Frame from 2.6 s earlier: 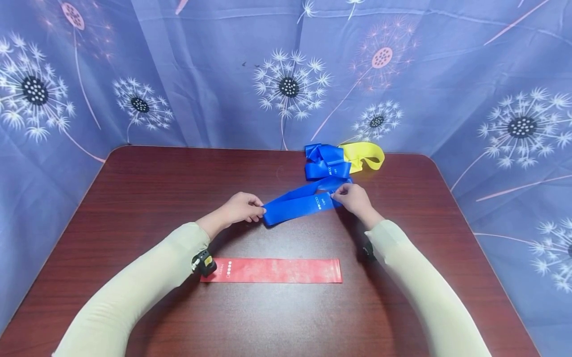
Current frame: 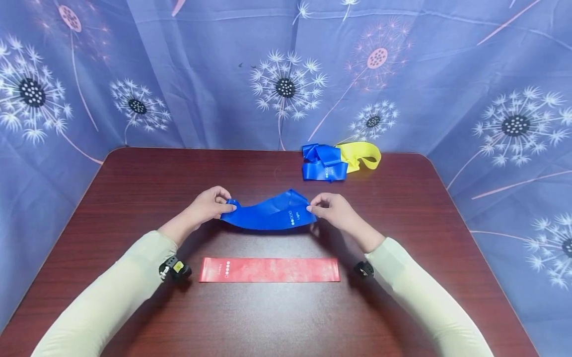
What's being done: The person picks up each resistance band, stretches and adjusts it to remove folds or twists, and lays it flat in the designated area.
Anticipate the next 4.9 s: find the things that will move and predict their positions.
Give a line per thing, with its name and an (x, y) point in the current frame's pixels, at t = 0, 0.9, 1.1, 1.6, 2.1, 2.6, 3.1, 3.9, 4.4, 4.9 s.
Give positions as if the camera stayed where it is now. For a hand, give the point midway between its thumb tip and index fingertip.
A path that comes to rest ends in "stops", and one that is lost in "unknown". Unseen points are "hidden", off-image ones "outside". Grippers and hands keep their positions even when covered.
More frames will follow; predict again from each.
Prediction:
blue resistance band: (270, 215) (277, 211) (279, 212) (282, 207) (283, 207) (279, 218) (279, 217) (274, 219) stops
left hand: (236, 205) (231, 220) (232, 222) (234, 214) (237, 211) (233, 220) (228, 214) stops
right hand: (313, 209) (331, 205) (333, 205) (339, 202) (342, 202) (344, 208) (343, 211) (339, 218) stops

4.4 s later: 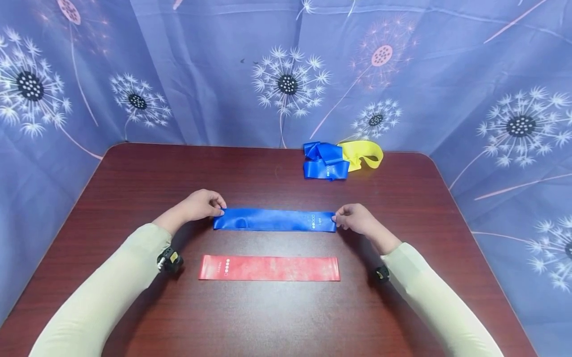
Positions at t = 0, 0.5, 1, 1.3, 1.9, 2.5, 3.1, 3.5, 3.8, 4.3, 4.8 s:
blue resistance band: (274, 220) (274, 221) (274, 221) (275, 221) (274, 221) (274, 219) (272, 219) (271, 222) (269, 225) (269, 231) (270, 237)
left hand: (227, 212) (224, 210) (216, 217) (216, 221) (218, 222) (219, 218) (214, 219) (212, 222) (210, 225) (209, 233) (209, 239)
right hand: (338, 221) (337, 220) (337, 220) (337, 220) (337, 220) (338, 219) (338, 221) (337, 223) (337, 227) (336, 231) (337, 237)

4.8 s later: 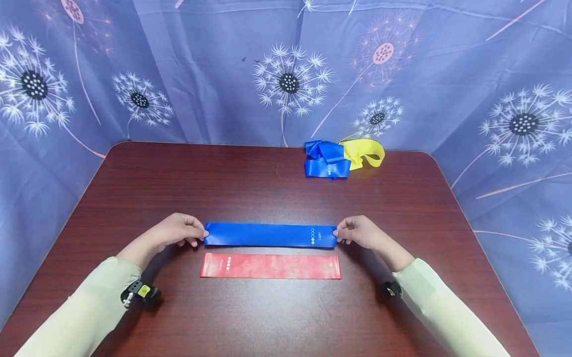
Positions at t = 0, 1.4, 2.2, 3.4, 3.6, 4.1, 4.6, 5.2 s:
left hand: (210, 237) (208, 246) (208, 246) (208, 246) (208, 245) (212, 224) (229, 205) (248, 192)
right hand: (338, 235) (336, 244) (335, 244) (336, 244) (338, 241) (341, 221) (346, 199) (349, 184)

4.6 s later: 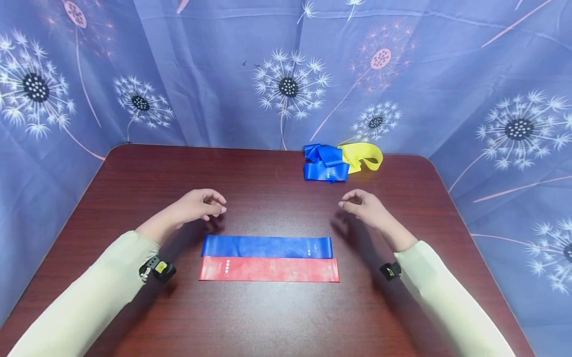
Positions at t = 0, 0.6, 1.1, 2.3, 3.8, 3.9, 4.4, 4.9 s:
blue resistance band: (326, 171) (326, 171) (326, 171) (327, 171) (324, 173) (323, 174) (319, 178) (304, 189)
left hand: (228, 208) (247, 195) (257, 190) (280, 188) (273, 188) (275, 189) (290, 190) (295, 195)
right hand: (345, 202) (348, 187) (348, 184) (348, 175) (342, 177) (339, 179) (320, 192) (308, 202)

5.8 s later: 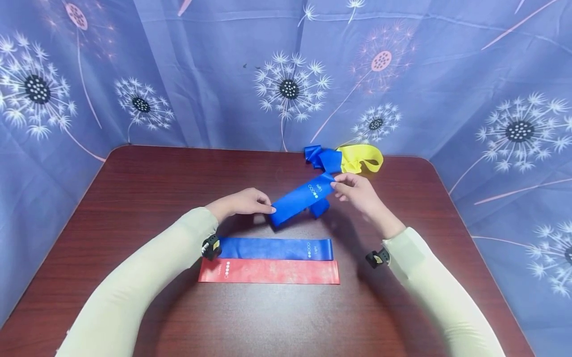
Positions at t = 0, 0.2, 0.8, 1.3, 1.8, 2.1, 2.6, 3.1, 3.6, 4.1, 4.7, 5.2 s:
blue resistance band: (302, 199) (301, 199) (292, 205) (282, 212) (281, 216) (278, 215) (274, 216) (268, 208) (276, 200) (285, 199) (281, 201) (277, 210)
left hand: (274, 213) (268, 213) (266, 206) (250, 207) (244, 209) (240, 208) (238, 207) (236, 210) (240, 208) (237, 209) (234, 200) (229, 203)
right hand: (336, 184) (340, 181) (333, 195) (315, 213) (318, 206) (312, 211) (303, 217) (309, 204) (321, 183) (337, 177) (337, 193) (333, 206)

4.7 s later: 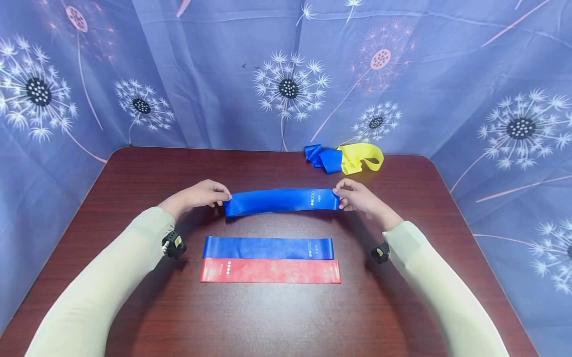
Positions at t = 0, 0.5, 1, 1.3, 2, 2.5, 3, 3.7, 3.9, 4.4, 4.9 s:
blue resistance band: (282, 200) (277, 209) (275, 214) stops
left hand: (234, 200) (230, 203) (227, 206) (228, 206) (227, 207) (221, 208) stops
right hand: (337, 192) (334, 205) (331, 210) stops

